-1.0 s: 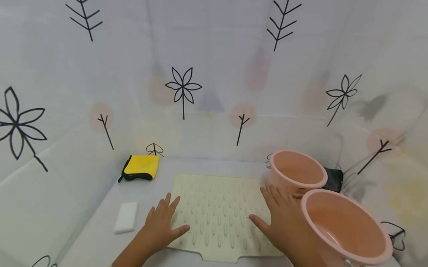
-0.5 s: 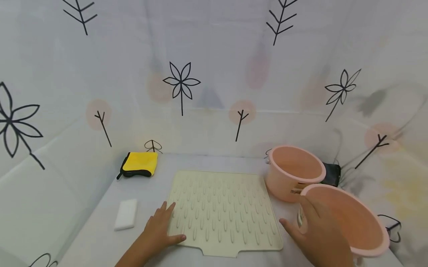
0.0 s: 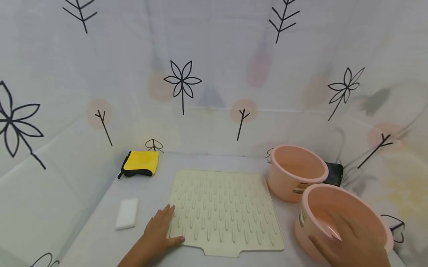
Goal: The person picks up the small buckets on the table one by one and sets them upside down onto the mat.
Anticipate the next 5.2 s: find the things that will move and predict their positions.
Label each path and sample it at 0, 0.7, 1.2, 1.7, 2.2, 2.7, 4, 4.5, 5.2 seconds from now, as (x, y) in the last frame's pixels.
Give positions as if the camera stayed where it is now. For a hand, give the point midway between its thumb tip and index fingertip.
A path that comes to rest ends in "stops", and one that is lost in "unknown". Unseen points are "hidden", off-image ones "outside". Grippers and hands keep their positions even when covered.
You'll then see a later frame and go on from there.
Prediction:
small pink plastic bucket: (342, 225) (342, 226) (339, 225) (335, 223) (321, 219) (298, 210) (254, 187) (250, 185) (237, 190)
right hand: (323, 230) (344, 254) unknown

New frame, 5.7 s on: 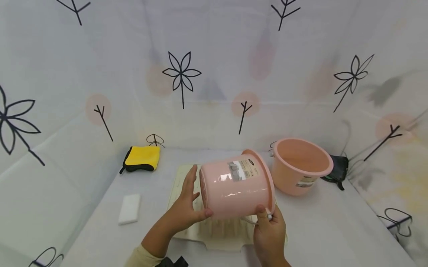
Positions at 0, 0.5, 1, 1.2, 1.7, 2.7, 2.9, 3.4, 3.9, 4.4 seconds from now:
small pink plastic bucket: (237, 186) (230, 186) (223, 187) (218, 184) (200, 179) (171, 170) (168, 167) (162, 163) (162, 166) (168, 168)
left hand: (211, 188) (209, 187) (202, 186) (197, 183) (179, 178) (151, 163) (148, 159) (145, 154) (147, 154) (160, 151)
right hand: (265, 201) (256, 207) (247, 212) (251, 211) (275, 205) (278, 229) stops

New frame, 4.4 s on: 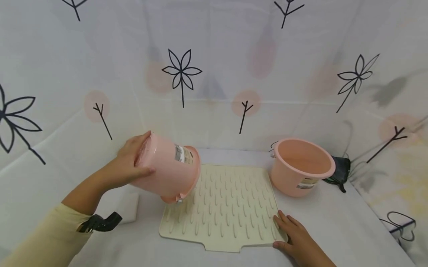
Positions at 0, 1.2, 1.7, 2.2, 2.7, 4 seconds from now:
small pink plastic bucket: (167, 168) (190, 186) stops
left hand: (158, 151) (200, 166) (203, 168) (206, 168) (208, 169) (196, 152)

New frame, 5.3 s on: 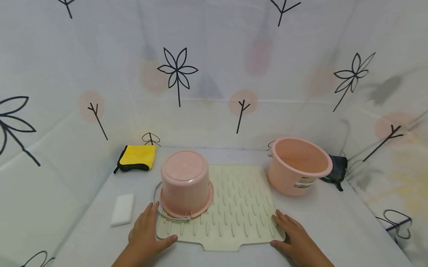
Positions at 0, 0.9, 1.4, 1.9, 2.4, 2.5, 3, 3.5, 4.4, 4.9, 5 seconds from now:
small pink plastic bucket: (299, 166) (299, 166) (299, 166) (299, 166) (299, 166) (299, 166) (298, 167) (299, 168) (296, 171) (287, 173) (285, 173)

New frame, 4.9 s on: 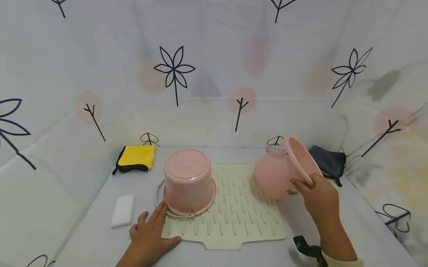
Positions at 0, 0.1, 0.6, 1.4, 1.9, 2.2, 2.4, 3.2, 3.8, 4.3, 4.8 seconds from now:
small pink plastic bucket: (287, 170) (284, 170) (278, 171) (270, 175) (267, 178) (265, 182) (266, 183) (265, 172) (255, 159) (247, 156) (245, 173)
left hand: (181, 222) (181, 222) (180, 220) (182, 178) (235, 183) (244, 179) (245, 179) (247, 171) (246, 153) (246, 145) (259, 159)
right hand: (306, 185) (306, 184) (303, 186) (295, 189) (290, 196) (290, 199) (289, 199) (291, 199) (276, 231) (278, 228) (278, 228)

